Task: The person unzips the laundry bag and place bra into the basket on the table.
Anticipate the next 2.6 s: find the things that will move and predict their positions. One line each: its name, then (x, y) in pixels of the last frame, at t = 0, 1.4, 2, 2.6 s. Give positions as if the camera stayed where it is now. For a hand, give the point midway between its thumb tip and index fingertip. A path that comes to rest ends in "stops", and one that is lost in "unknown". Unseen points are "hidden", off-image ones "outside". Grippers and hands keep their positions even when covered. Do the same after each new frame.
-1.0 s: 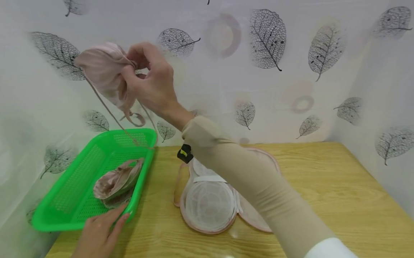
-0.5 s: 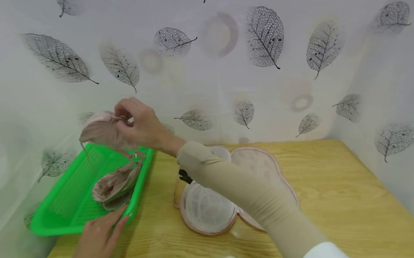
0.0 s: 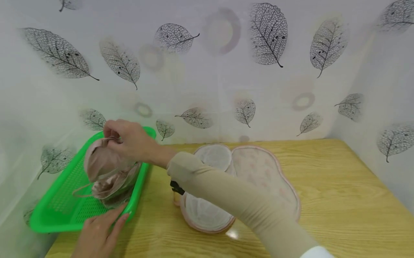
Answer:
pale pink satin bra: (105, 159) (122, 165) (121, 171) (123, 172)
right hand: (109, 140) (128, 160) (130, 175) (134, 182)

